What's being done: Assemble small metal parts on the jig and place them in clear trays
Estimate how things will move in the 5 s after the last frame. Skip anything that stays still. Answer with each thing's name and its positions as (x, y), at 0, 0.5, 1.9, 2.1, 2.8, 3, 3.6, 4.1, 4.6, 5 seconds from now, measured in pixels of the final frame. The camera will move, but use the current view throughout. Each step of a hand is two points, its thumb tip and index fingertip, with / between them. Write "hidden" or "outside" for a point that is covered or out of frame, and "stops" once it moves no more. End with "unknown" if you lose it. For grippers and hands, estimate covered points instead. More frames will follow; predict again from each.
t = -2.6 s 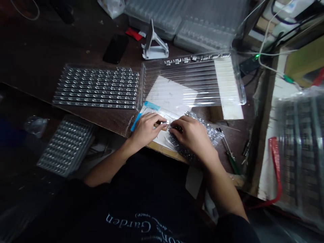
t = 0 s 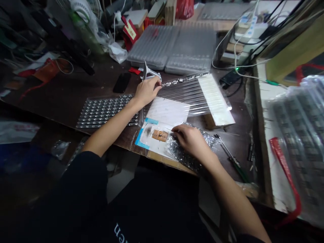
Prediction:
small shiny metal clasp: (163, 85) (159, 135) (158, 134) (159, 135) (159, 136) (157, 134) (161, 133) (164, 135) (163, 135) (149, 129)
left hand: (160, 88)/(161, 86) (158, 135)/(158, 133) (156, 135)/(156, 133) (157, 136)/(157, 134) (159, 137)/(159, 136) (155, 134)/(155, 133) (160, 134)/(159, 133) (165, 135)/(163, 135) (163, 134)/(162, 135) (149, 132)/(148, 125)
right hand: (175, 132)/(171, 132) (174, 132)/(169, 132) (169, 138)/(168, 138) (170, 138)/(170, 139) (167, 132)/(164, 134) (164, 133)/(161, 134) (171, 139)/(171, 136) (176, 135)/(174, 137) (174, 130)/(170, 131) (161, 138)/(158, 137)

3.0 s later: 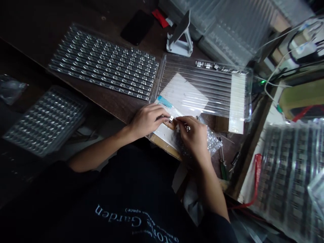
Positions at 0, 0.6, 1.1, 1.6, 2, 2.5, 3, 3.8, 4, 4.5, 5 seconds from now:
small shiny metal clasp: (171, 119) (175, 119) (177, 122) (177, 122) (166, 111) (160, 53) (155, 54) hidden hidden hidden hidden
small shiny metal clasp: (199, 64) (199, 64) (199, 64) (199, 64) (199, 64) (199, 64) (199, 64) (200, 58) (199, 71) (171, 121) (171, 118)
left hand: (169, 118)/(169, 117) (175, 120)/(173, 119) (178, 122)/(176, 122) (177, 121)/(176, 122) (166, 114)/(168, 105) (158, 51)/(158, 51) (152, 52)/(151, 53) (201, 61)/(202, 59) (194, 74)/(200, 70) (172, 121)/(172, 119) (170, 116)/(170, 116)
right hand: (179, 121)/(174, 119) (182, 128)/(181, 125) (190, 127)/(186, 127) (190, 121)/(184, 120) (172, 124)/(167, 121) (193, 121)/(187, 118) (185, 129)/(184, 126) (196, 120)/(190, 121) (196, 122)/(192, 121) (191, 119)/(184, 118) (179, 122)/(174, 119)

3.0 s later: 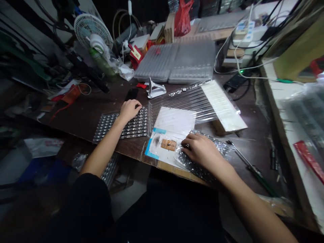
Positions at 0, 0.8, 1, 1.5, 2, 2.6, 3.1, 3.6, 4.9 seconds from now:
small shiny metal clasp: (172, 95) (170, 94) (168, 104) (167, 145) (166, 143) (161, 142) (171, 143) (172, 143) (140, 114)
left hand: (140, 107)/(141, 107) (170, 96)/(170, 94) (165, 107)/(167, 103) (166, 145)/(166, 143) (163, 142)/(163, 141) (160, 143)/(160, 140) (172, 144)/(172, 142) (173, 144)/(172, 143) (139, 115)/(140, 113)
right hand: (183, 147)/(183, 145) (185, 137)/(181, 139) (185, 138)/(181, 138) (179, 138)/(175, 139) (173, 143)/(170, 143) (168, 147)/(165, 146) (179, 146)/(181, 148) (183, 139)/(179, 139) (170, 148)/(168, 148)

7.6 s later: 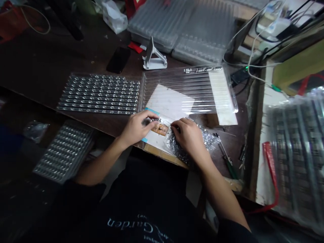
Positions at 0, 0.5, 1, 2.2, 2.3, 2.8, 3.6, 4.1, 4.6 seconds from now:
small shiny metal clasp: (157, 120) (159, 127) (158, 128) (164, 128) (163, 128) (147, 122) (129, 76) hidden hidden
left hand: (157, 121)/(159, 118) (159, 129)/(160, 127) (158, 128)/(159, 128) (165, 129)/(163, 129) (166, 129)/(163, 129) (147, 125)/(146, 117) (127, 75)/(128, 77) (180, 69)/(183, 68) (189, 75)/(191, 72)
right hand: (173, 126)/(171, 126) (170, 125)/(167, 126) (166, 127)/(162, 128) (175, 128)/(172, 129) (178, 126)/(173, 127) (163, 131)/(157, 130) (176, 128)/(173, 127) (176, 132)/(173, 134) (175, 132)/(173, 131)

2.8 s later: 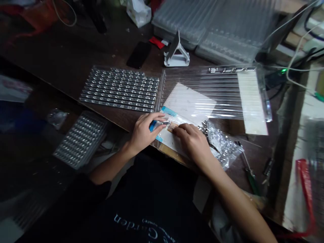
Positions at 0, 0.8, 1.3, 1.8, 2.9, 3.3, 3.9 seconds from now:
small shiny metal clasp: (166, 122) (149, 72) hidden hidden hidden hidden hidden
small shiny metal clasp: (212, 70) (212, 70) (212, 70) (221, 70) (176, 129) (169, 122) (182, 126)
left hand: (165, 125)/(165, 116) (147, 71)/(147, 73) (206, 68)/(209, 67) (218, 75)/(221, 71) (175, 130)/(177, 129) (169, 123)/(170, 121) (183, 129)/(184, 126)
right hand: (180, 132)/(173, 131) (195, 132)/(191, 130) (194, 136)/(190, 137) (193, 136)/(190, 134) (187, 128)/(180, 126) (178, 131)/(173, 130) (192, 135)/(190, 136)

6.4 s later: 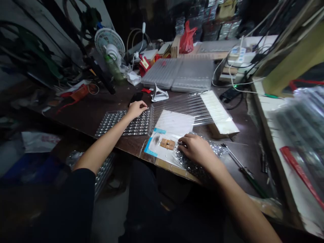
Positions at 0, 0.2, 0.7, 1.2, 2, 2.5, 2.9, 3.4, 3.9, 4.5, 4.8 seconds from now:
small shiny metal clasp: hidden hidden hidden hidden (181, 113) (166, 142) (166, 143) (162, 142) (161, 140) (171, 141) (171, 142)
left hand: (146, 107)/(146, 107) (146, 108)/(146, 107) (144, 108)/(144, 108) (188, 94)/(189, 90) (179, 115)/(179, 114) (164, 143)/(165, 142) (165, 144)/(166, 143) (160, 141)/(161, 141) (160, 142)/(160, 139) (170, 142)/(170, 140) (171, 143)/(171, 142)
right hand: (180, 145)/(179, 143) (181, 146)/(181, 144) (186, 146)/(182, 147) (182, 143)/(183, 146) (183, 152)/(181, 153) (182, 142)/(181, 143) (175, 140)/(172, 140) (169, 144)/(166, 144) (167, 145)/(165, 146) (179, 146)/(178, 146) (180, 144)/(177, 145)

